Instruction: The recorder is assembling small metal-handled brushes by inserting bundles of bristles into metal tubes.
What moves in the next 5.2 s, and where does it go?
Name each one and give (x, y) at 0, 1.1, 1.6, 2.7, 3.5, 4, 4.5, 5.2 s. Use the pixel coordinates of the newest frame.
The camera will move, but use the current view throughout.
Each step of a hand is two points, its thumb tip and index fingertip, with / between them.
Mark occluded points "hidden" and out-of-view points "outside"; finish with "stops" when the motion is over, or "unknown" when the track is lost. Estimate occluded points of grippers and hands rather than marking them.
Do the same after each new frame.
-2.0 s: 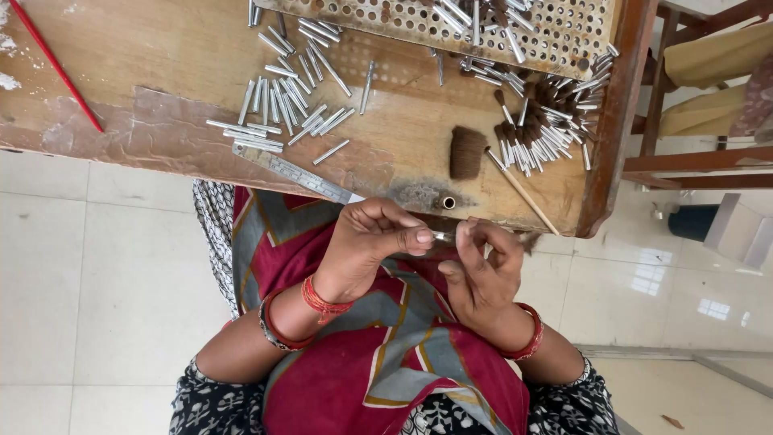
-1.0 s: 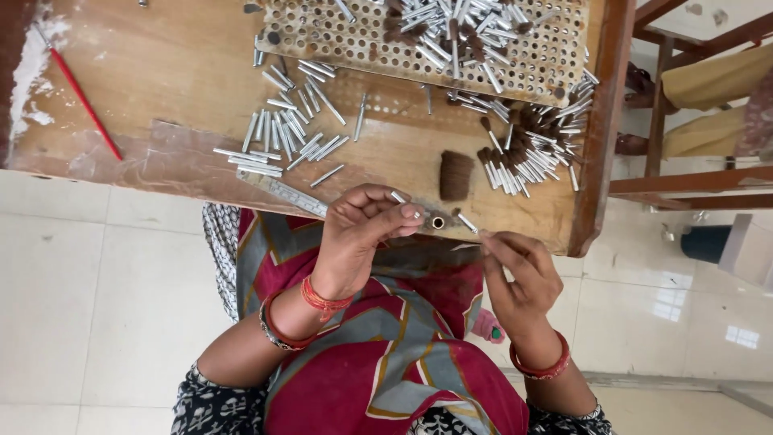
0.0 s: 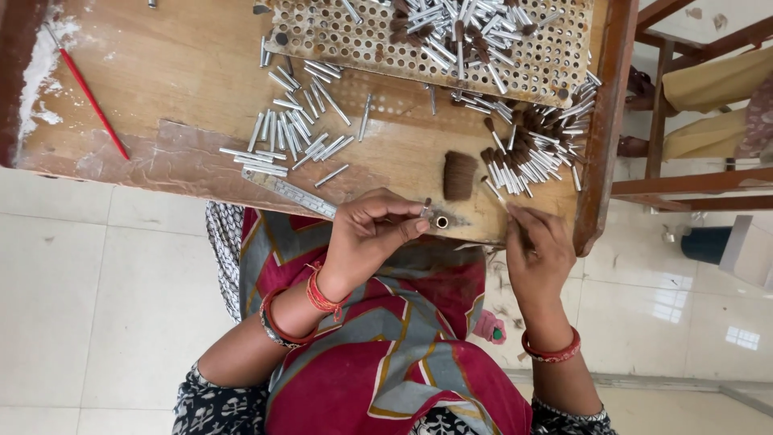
small metal tube: (426, 211) (446, 248) (433, 247) (385, 237) (401, 253) (410, 262) (410, 264) (392, 254)
left hand: (420, 225)/(421, 209) (443, 262)/(445, 248) (429, 261)/(425, 241) (332, 242)/(343, 217) (393, 261)/(390, 247) (408, 274)/(404, 263) (408, 276)/(403, 266) (388, 261)/(386, 254)
right hand: (513, 222)/(513, 205) (455, 244)/(459, 239) (437, 255)/(447, 242) (397, 248)/(388, 233) (415, 262)/(414, 252) (417, 256)/(417, 252) (420, 258)/(421, 253) (397, 265)/(396, 250)

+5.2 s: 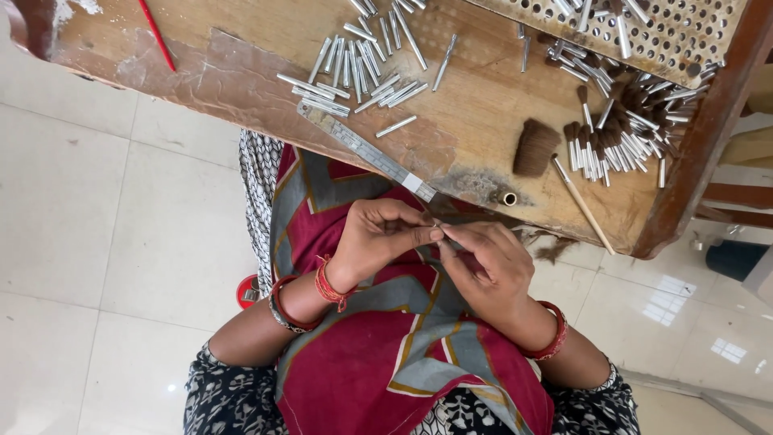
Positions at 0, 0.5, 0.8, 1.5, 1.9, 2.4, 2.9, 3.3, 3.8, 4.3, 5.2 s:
small metal tube: (440, 228) (439, 209) (440, 208) (617, 174) hidden hidden hidden hidden hidden hidden hidden
tuft of brown bristles: hidden hidden hidden hidden hidden hidden (532, 199) (524, 212) (516, 217) (513, 237) (517, 211)
left hand: (432, 234)/(431, 226) (403, 183)/(401, 166) (407, 185)/(403, 167) (496, 151)/(504, 135) (531, 161)/(546, 147) (527, 183)/(564, 134) (517, 186)/(550, 143) (532, 175)/(568, 123) (495, 190)/(495, 165) (502, 240)/(504, 234) (503, 214)/(517, 198)
right hand: (445, 241)/(450, 225) (445, 221)/(444, 206) (443, 223)/(444, 208) (610, 178)/(625, 154) (554, 226)/(533, 202) (537, 220)/(535, 200) (531, 216)/(532, 204) (527, 228)/(526, 212) (520, 228)/(523, 210) (516, 246)/(520, 237) (528, 221)/(533, 209)

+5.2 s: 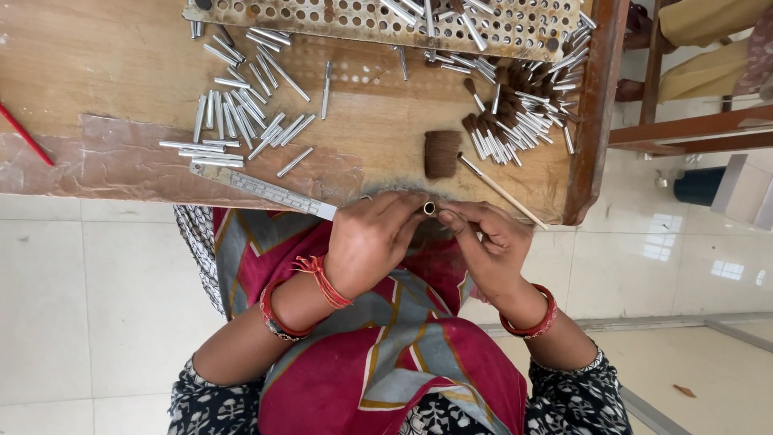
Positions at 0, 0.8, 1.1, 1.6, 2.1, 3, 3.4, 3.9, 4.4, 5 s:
tuft of brown bristles: (431, 210) hidden hidden hidden hidden (427, 218) (435, 243) (436, 241) (417, 253) (423, 251)
small brass cup mould: (429, 208) (433, 213) (441, 224) (430, 209) (427, 204) stops
left hand: (418, 218)/(423, 199) (418, 226)/(425, 168) (423, 240)/(429, 180) (426, 231)/(414, 205) (420, 217)/(414, 201) (426, 232)/(415, 200) (422, 246)/(434, 247) (414, 241)/(419, 243) (418, 258)/(421, 259) (320, 138)/(315, 136)
right hand: (447, 216)/(447, 204) (435, 235)/(441, 203) (436, 232)/(437, 208) (439, 220)/(433, 198) (436, 215)/(432, 193) (446, 209)/(444, 200) (447, 243)/(442, 235) (458, 241)/(452, 230) (431, 265)/(427, 244) (445, 254)/(438, 242)

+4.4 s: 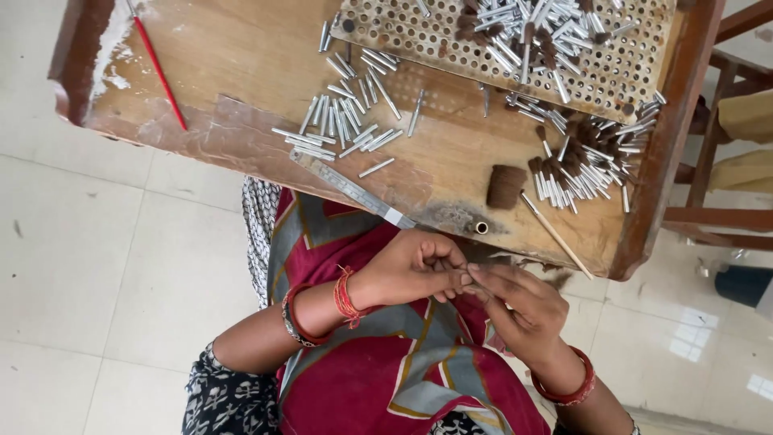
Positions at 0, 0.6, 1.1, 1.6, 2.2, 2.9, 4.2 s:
small metal tube: hidden hidden (409, 150) (471, 267) stops
tuft of brown bristles: (465, 274) (473, 272) (477, 270) stops
left hand: (465, 279)/(466, 281) (402, 153)/(399, 151) (400, 167)/(407, 157) (458, 256)/(459, 248) (456, 255)/(455, 252) (454, 255)/(454, 249) (450, 261)/(449, 253)
right hand: (476, 288)/(478, 267) (493, 279)/(491, 266) (496, 275)/(492, 262) (491, 280)/(495, 268) (482, 274)/(486, 262) (480, 279)/(482, 258) (471, 284)/(488, 255)

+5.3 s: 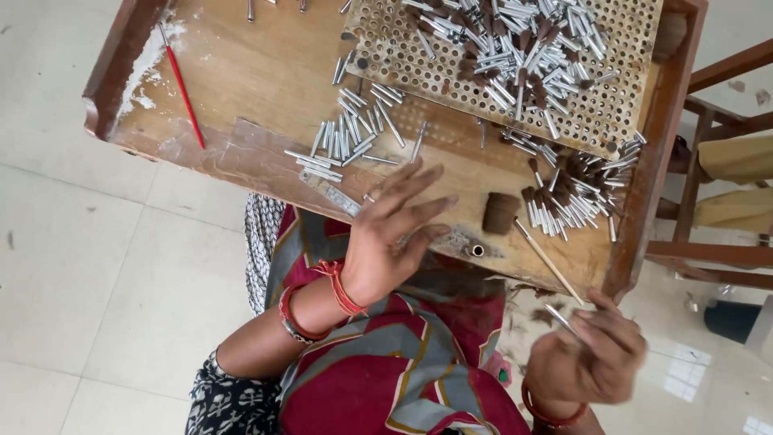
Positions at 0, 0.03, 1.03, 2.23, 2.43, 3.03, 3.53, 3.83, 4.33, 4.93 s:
thin wooden-handled brush: (548, 261) (548, 261) (550, 301) (542, 258) (546, 252) stops
small metal tube: (559, 319) (542, 307) (460, 244) (465, 257) (471, 269) (470, 281) (453, 289) (432, 270) (417, 260) (531, 234)
few small metal tubes: (368, 197) (372, 194) (378, 184) stops
left hand: (450, 236)/(450, 216) (453, 235)/(455, 209) (454, 245)/(457, 235) (460, 272)/(463, 256) (465, 281)/(467, 265) (467, 292)/(468, 278) (439, 299)/(442, 280) (384, 261)/(395, 243) (367, 253)/(385, 230) (435, 245)/(436, 221)
right hand: (563, 323)/(576, 324) (549, 315)/(564, 317) (548, 302)/(557, 291) (541, 258)/(545, 249) (488, 280)/(492, 266) (479, 279)/(485, 275) (462, 291)/(464, 283) (438, 280)/(436, 264) (424, 273)/(420, 256) (530, 248)/(535, 228)

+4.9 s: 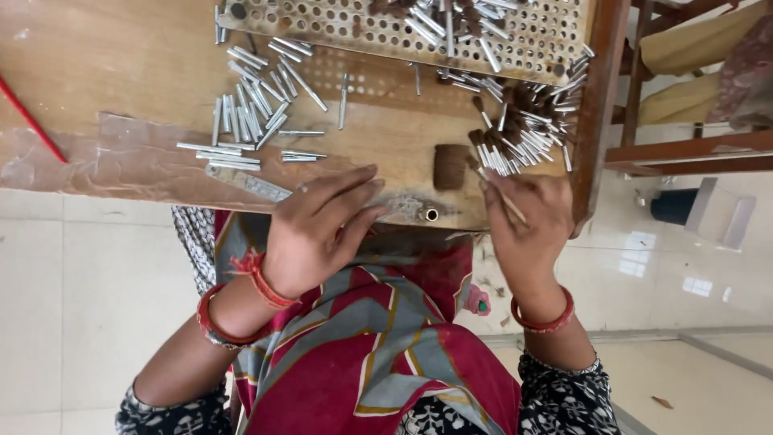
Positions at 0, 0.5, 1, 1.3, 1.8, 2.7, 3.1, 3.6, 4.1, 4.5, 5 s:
tuft of brown bristles: hidden hidden hidden (448, 203) (446, 215) (433, 246) (433, 257) (433, 224) (436, 214) hidden hidden
left hand: (379, 215)/(373, 187) (439, 177)/(448, 157) (443, 191)/(458, 146) (437, 192)/(450, 150) (441, 183)/(454, 135) (426, 257)/(427, 240) (429, 257)/(428, 258) (415, 229)/(408, 209) (422, 223)/(431, 205) (422, 230)/(426, 185) (407, 236)/(417, 178)
right hand: (487, 193)/(489, 170) (473, 228)/(449, 206) (462, 226)/(453, 210) (453, 216)/(451, 207) (455, 229)/(453, 221) (440, 252)/(440, 241) (434, 269)/(444, 245) (452, 234)/(457, 228) (447, 224)/(446, 208) (436, 242)/(445, 212) (425, 227)/(429, 203)

